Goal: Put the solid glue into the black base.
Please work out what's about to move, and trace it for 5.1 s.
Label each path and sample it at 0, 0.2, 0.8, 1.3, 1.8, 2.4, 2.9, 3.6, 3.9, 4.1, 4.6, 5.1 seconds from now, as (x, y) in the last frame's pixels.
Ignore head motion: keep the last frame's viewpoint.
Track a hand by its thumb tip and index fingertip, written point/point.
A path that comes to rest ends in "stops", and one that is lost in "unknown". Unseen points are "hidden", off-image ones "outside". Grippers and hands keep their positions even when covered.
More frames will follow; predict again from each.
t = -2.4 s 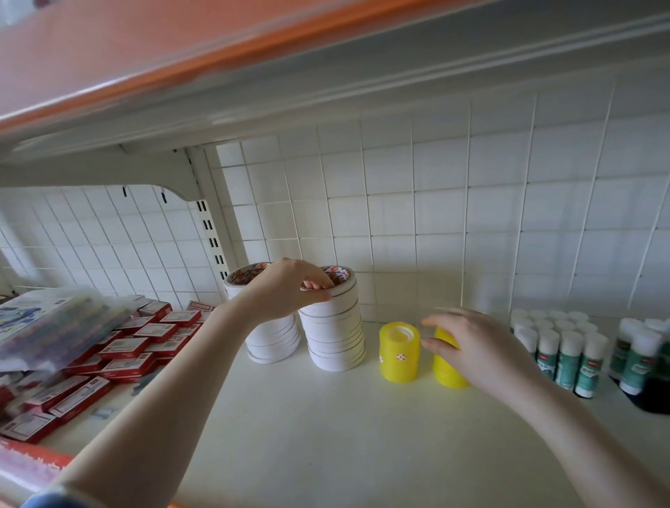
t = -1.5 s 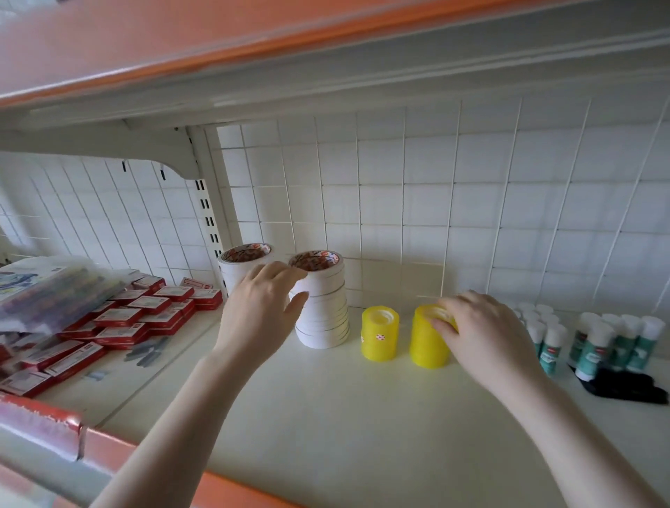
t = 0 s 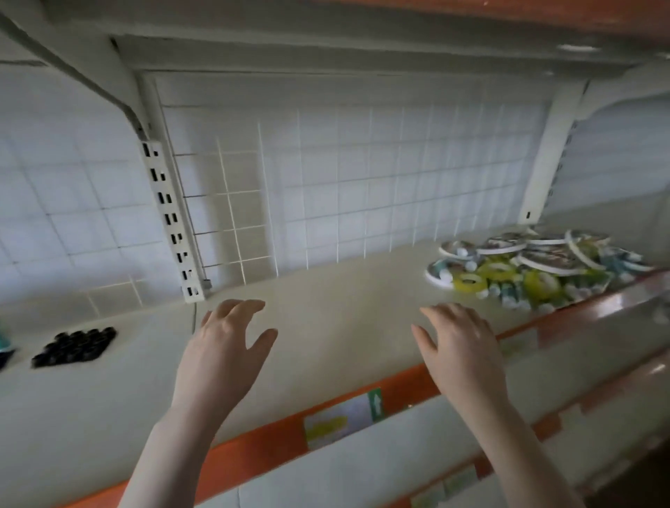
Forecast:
white double-sided tape ring: (549, 263) (549, 263) (549, 263) (545, 250) (536, 252) (535, 249) (536, 252) (537, 253) (519, 249) (482, 262) (278, 324) (104, 312)
green and white glue stick: (444, 273) (444, 273) (444, 273) (444, 273) (448, 265) (461, 261) (450, 269) (443, 262) (428, 253) (392, 265) (117, 377) outside
left hand: (272, 326)/(261, 297) (346, 292)/(335, 270) (455, 271)/(437, 258) (455, 252)/(441, 248) (449, 263)/(440, 262) (450, 253)/(446, 254) (443, 273)/(442, 274) (444, 262)/(436, 259) (428, 257)/(422, 236) (391, 267)/(385, 241) (126, 379)/(115, 314) outside
right hand: (421, 334)/(429, 319) (472, 310)/(479, 296) (536, 277)/(538, 267) (543, 272)/(544, 268) (537, 283)/(534, 263) (536, 278)/(536, 262) (538, 283)/(537, 263) (537, 282)/(538, 268) (518, 270)/(519, 267) (486, 284)/(482, 286) (283, 361)/(278, 355) (110, 339)/(108, 343)

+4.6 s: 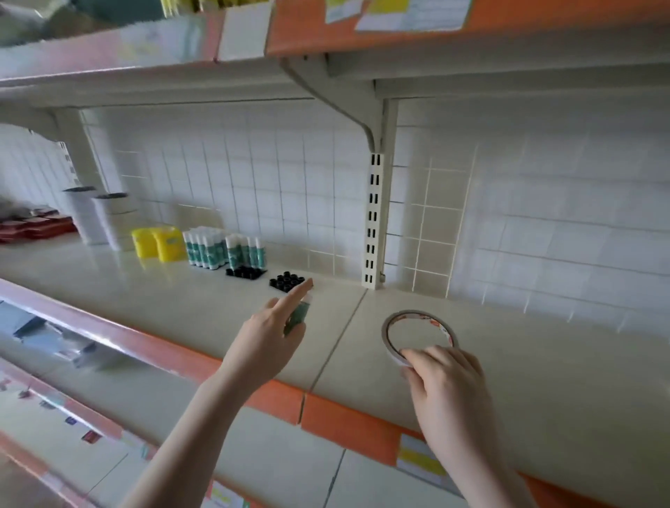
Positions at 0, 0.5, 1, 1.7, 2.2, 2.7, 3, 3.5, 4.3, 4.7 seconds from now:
white double-sided tape ring: (419, 337) (315, 270) (277, 259) (276, 263) (272, 266) (269, 267) (270, 269) (276, 267) (267, 241) (214, 211)
green and white glue stick: (298, 312) (234, 288) (215, 263) (239, 253) stops
left hand: (303, 317)/(313, 271) (231, 287)/(237, 272) (209, 257)/(207, 249) (243, 240)/(251, 232) (245, 248)/(246, 237) (240, 238)/(245, 238) (241, 241)/(248, 241) (241, 248)/(243, 241) (222, 232)/(228, 229) (139, 222)/(145, 221)
right hand: (410, 373)/(407, 365) (307, 287)/(305, 289) (268, 284)/(261, 278) (266, 277)/(261, 273) (262, 289)/(256, 282) (261, 287)/(254, 284) (262, 287)/(256, 283) (263, 283)/(263, 278) (255, 258)/(252, 257) (204, 220)/(205, 226)

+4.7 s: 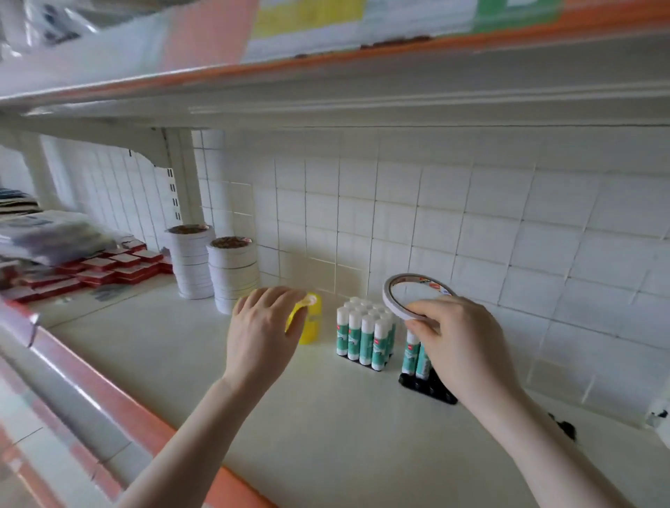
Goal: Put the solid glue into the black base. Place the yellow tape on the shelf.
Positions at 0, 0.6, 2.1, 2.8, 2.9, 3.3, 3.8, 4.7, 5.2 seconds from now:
white double-sided tape ring: (420, 297) (244, 233) (231, 240) stops
left hand: (303, 306)/(302, 300) (175, 312)/(176, 304) (183, 308)/(187, 298) (486, 461)/(472, 425) (553, 492)/(534, 452) outside unknown
right hand: (416, 317)/(417, 326) (234, 240)/(237, 243) (270, 247)/(273, 243) outside outside unknown

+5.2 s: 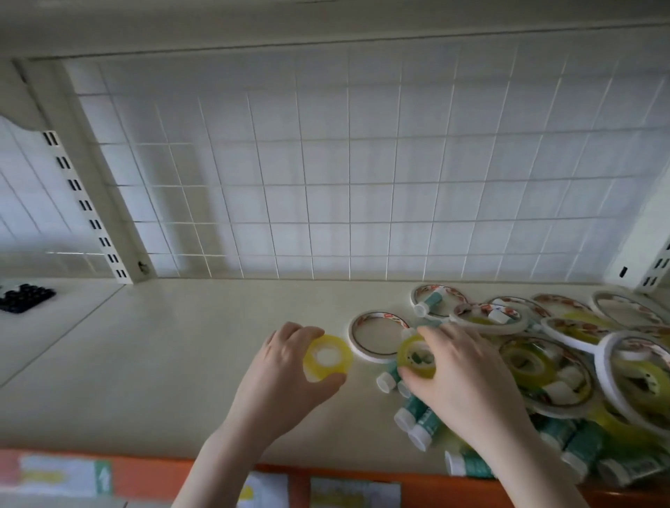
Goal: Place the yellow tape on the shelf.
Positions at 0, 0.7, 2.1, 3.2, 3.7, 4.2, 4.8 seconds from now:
small yellow tape roll: (328, 357) outside outside outside outside outside outside
small yellow tape roll: (419, 357) (126, 370) outside outside outside stops
left hand: (351, 371)/(328, 322) outside outside outside outside outside outside
right hand: (394, 360)/(409, 331) (92, 407)/(122, 373) outside outside outside outside outside

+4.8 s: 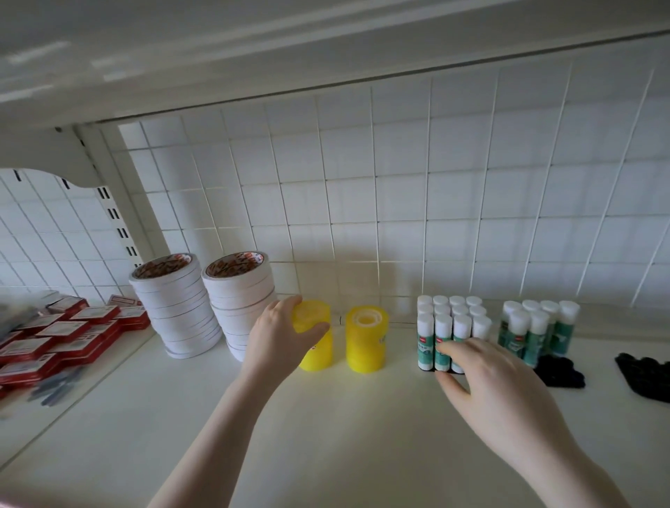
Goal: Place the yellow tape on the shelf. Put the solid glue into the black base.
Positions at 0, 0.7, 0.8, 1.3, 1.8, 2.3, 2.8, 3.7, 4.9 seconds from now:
left hand: (326, 320)/(300, 292) (338, 398)/(319, 359) (360, 412)/(344, 373) outside/(653, 433) outside outside unknown
right hand: (444, 384)/(450, 372) (511, 384)/(514, 369) (552, 413)/(555, 390) outside unknown

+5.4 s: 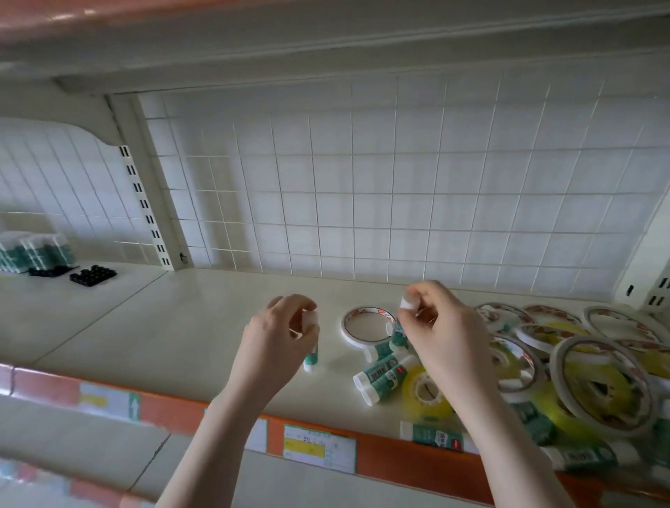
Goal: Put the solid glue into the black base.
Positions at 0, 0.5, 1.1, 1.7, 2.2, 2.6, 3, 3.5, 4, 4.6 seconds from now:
green and white glue stick: (310, 341) (130, 325) outside outside outside outside outside (31, 248) (44, 254) (44, 260)
green and white glue stick: (403, 324) (233, 320) (91, 276) (83, 251) (83, 259) (91, 261) (95, 264) stops
left hand: (311, 321)/(313, 309) (132, 315)/(129, 300) outside outside outside outside outside (40, 235)/(43, 229) (52, 243)/(60, 239) (46, 251)/(56, 240)
right hand: (403, 309)/(407, 305) (213, 308)/(214, 298) (57, 264)/(56, 255) (50, 239)/(52, 233) (48, 244)/(49, 241) (57, 242)/(59, 246) (68, 241)/(70, 236) (89, 256)/(99, 251) (97, 257)/(108, 253) (101, 253)/(113, 253)

